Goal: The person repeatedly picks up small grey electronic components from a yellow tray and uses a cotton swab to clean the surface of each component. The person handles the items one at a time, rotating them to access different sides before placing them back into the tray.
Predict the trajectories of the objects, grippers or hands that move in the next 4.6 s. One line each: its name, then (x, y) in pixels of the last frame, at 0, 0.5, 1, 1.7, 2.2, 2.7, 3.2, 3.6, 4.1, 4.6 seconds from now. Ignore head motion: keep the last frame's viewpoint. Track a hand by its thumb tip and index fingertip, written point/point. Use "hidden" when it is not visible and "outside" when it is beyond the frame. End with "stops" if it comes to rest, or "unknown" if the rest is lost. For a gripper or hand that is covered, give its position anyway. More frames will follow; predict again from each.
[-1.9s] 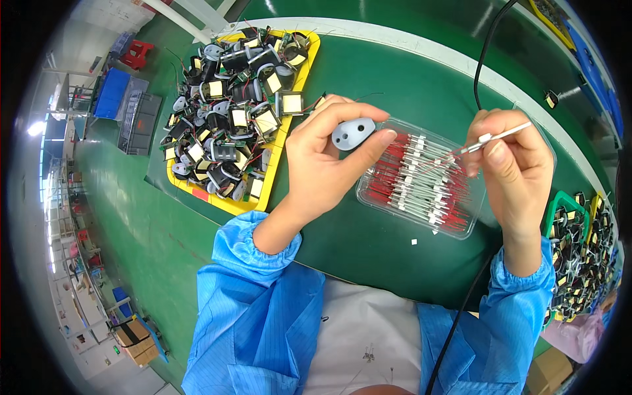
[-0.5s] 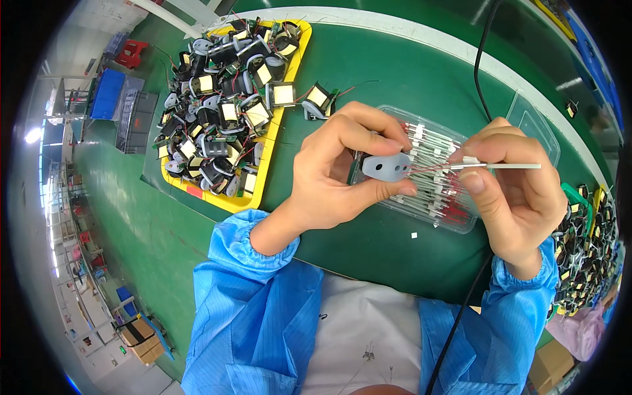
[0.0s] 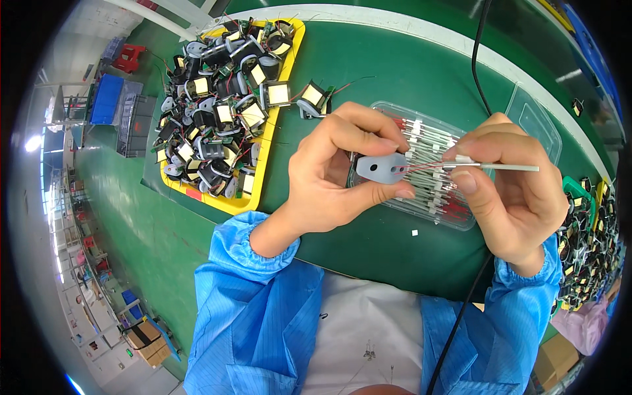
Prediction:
black electronic module with grey oval cap: (381, 168) (379, 163) (380, 165) (380, 163) stops
white stick with red wires: (480, 165) (484, 180) (479, 171) (469, 182) (469, 183) (463, 193) (448, 205) (455, 196) (456, 206) (453, 204)
left hand: (404, 194)/(388, 154) (405, 192)/(388, 149) (407, 198)/(386, 147) (405, 188)/(386, 146) (402, 182)/(383, 145) (403, 185)/(380, 144) (402, 182)/(377, 143) (402, 182)/(381, 143) stops
right hand: (459, 175)/(470, 152) (462, 187)/(476, 157) (460, 178)/(469, 151) (451, 179)/(464, 162) (446, 180)/(463, 162) (440, 186)/(459, 168) (429, 193)/(450, 184) (435, 189)/(452, 174) (431, 193)/(451, 180) (431, 190)/(449, 180)

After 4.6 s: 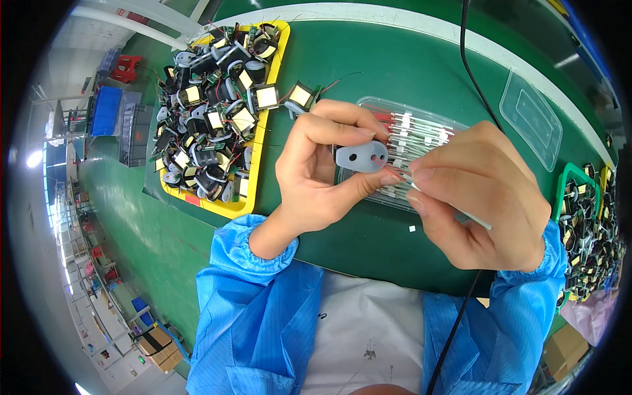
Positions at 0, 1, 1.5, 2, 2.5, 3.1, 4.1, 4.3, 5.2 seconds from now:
black electronic module with grey oval cap: (361, 157) (372, 136) (368, 164) (367, 153) (363, 156) (369, 146) (529, 33) (506, 33) (521, 43)
white stick with red wires: (440, 199) (421, 127) (419, 153) (419, 150) (417, 151) (412, 132) (558, 45) (557, 45) (536, 48)
black electronic module with grey oval cap: (266, 97) (266, 97) (266, 97) (266, 97) (266, 97) (266, 97) (266, 97) (268, 100) (325, 100)
left hand: (391, 179)/(365, 138) (393, 159)/(380, 119) (398, 187)/(386, 146) (397, 175)/(379, 135) (399, 182)/(386, 140) (400, 167)/(381, 132) (261, 86)/(244, 81) (260, 95)/(242, 94) (340, 107)/(326, 83)
right hand: (417, 185)/(431, 175) (413, 141)/(417, 123) (408, 166)/(412, 149) (401, 158)/(410, 145) (403, 156)/(410, 149) (402, 146)/(409, 136) (536, 30)/(531, 37) (513, 27)/(511, 42) (416, 146)/(421, 140)

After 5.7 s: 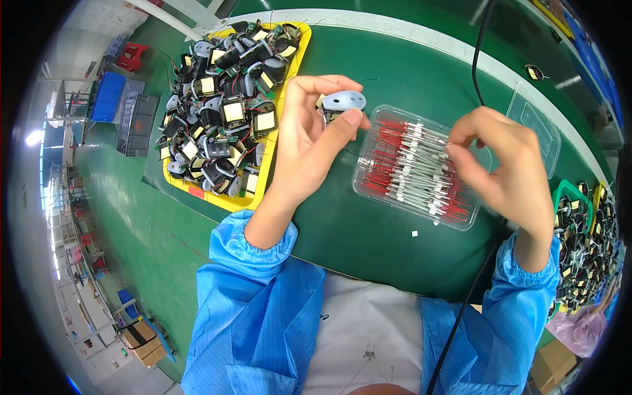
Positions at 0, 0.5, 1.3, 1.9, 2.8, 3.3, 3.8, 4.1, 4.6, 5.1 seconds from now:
black electronic module with grey oval cap: (343, 102) (382, 139) (383, 160) (384, 164) (395, 170) (394, 169) (395, 168) (398, 171) (395, 164) (394, 157)
white stick with red wires: (444, 146) (497, 142) (477, 186) (471, 197) (450, 183) (444, 177) (443, 172) (442, 168) (440, 156) (441, 152)
left hand: (353, 110)/(348, 90) (388, 161)/(382, 118) (394, 195)/(383, 137) (394, 196)/(388, 143) (402, 203)/(393, 149) (403, 198)/(395, 149) (411, 197)/(397, 153) (407, 189)/(395, 153) (409, 191)/(395, 147) (408, 184)/(394, 140)
right hand: (457, 152)/(463, 144) (495, 156)/(481, 124) (462, 198)/(476, 172) (453, 206)/(467, 182) (428, 188)/(436, 168) (423, 187)/(430, 167) (416, 179)/(426, 164) (413, 177)/(425, 164) (413, 171)/(421, 158) (419, 165)/(424, 149)

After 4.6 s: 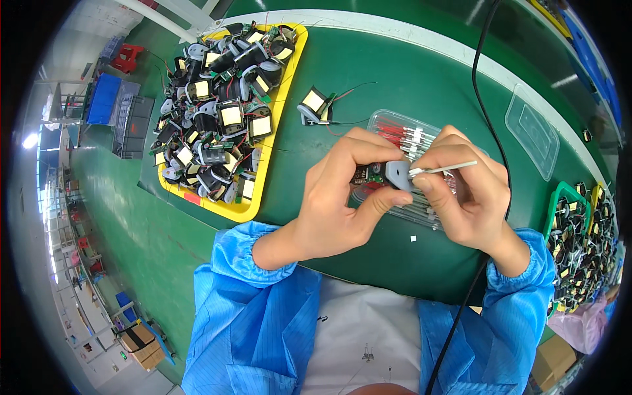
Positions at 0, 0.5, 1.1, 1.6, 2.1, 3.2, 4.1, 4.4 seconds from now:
black electronic module with grey oval cap: (395, 174) (394, 167) (394, 173) (401, 152) (527, 55) (538, 73) stops
white stick with red wires: (442, 168) (443, 164) (441, 174) (446, 139) (553, 69) (549, 74) stops
black electronic module with grey oval cap: (310, 116) (310, 116) (310, 116) (310, 116) (307, 116) (320, 93) (327, 102) (329, 101)
left hand: (408, 199)/(394, 155) (408, 193)/(393, 148) (409, 192)/(389, 153) (400, 183)/(392, 120) (317, 112)/(286, 105) (339, 106)/(310, 88) (340, 115)/(320, 90) (346, 116)/(324, 91)
right hand: (412, 180)/(421, 166) (419, 173)/(424, 157) (413, 178)/(422, 167) (404, 177)/(418, 136) (532, 52)/(529, 58) (419, 143)/(427, 138) (428, 143)/(435, 138) (437, 141)/(441, 137)

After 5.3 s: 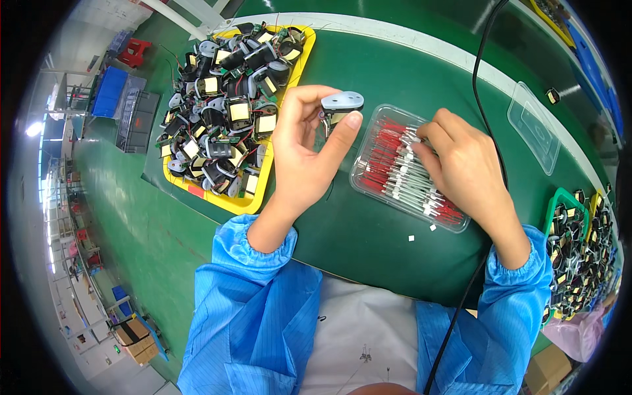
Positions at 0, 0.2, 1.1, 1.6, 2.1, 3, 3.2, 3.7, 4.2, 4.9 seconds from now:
black electronic module with grey oval cap: (342, 103) (342, 103) (361, 127) (379, 162) (383, 175) (386, 173) (386, 172) (385, 171) (390, 176) (393, 177)
white stick with red wires: hidden hidden (531, 93) (508, 195) (481, 200) (464, 211) (461, 211) (459, 212) (444, 195) (438, 185)
left hand: (352, 117)/(337, 93) (352, 118)/(338, 94) (359, 142)/(367, 112) (396, 197)/(382, 138) (397, 215)/(391, 152) (398, 207)/(390, 150) unknown
right hand: (426, 147)/(433, 142) (424, 146)/(428, 137) (535, 136)/(515, 64) (494, 229)/(500, 168) (459, 225)/(481, 186) (441, 220)/(464, 194) (439, 222)/(461, 196) (435, 223)/(460, 199) (425, 199)/(442, 181) (420, 190)/(426, 173)

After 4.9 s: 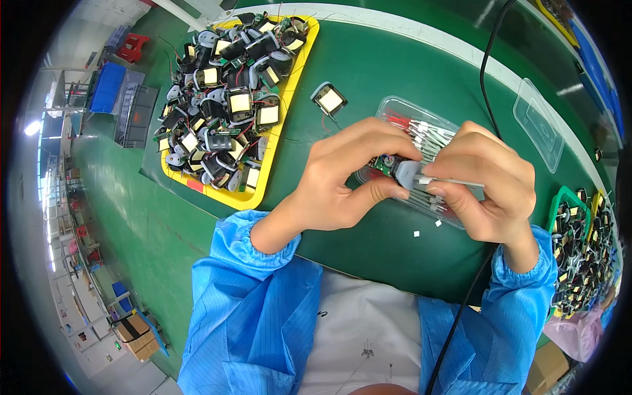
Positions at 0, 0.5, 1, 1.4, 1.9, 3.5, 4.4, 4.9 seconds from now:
black electronic module with grey oval cap: (403, 172) (405, 160) (409, 167) (409, 147) (416, 157) (508, 44) (539, 63) (539, 63)
white stick with red wires: (448, 181) (446, 167) (449, 165) (447, 141) (450, 157) hidden (552, 73) (552, 73)
black electronic module with grey oval cap: (330, 100) (330, 100) (330, 100) (330, 100) (330, 100) (333, 93) (353, 89) (350, 89)
left hand: (409, 201)/(408, 150) (410, 182)/(399, 141) (414, 186)/(403, 145) (408, 178)/(398, 134) (410, 179)/(399, 143) (326, 95)/(312, 88) (351, 104)/(338, 85) (355, 108)/(342, 78)
right hand: (430, 185)/(436, 168) (421, 169)/(429, 157) (419, 172)/(425, 161) (427, 167)/(432, 147) (425, 163)/(432, 155) (519, 44)/(516, 49) (469, 138)/(474, 124) (447, 152)/(453, 146)

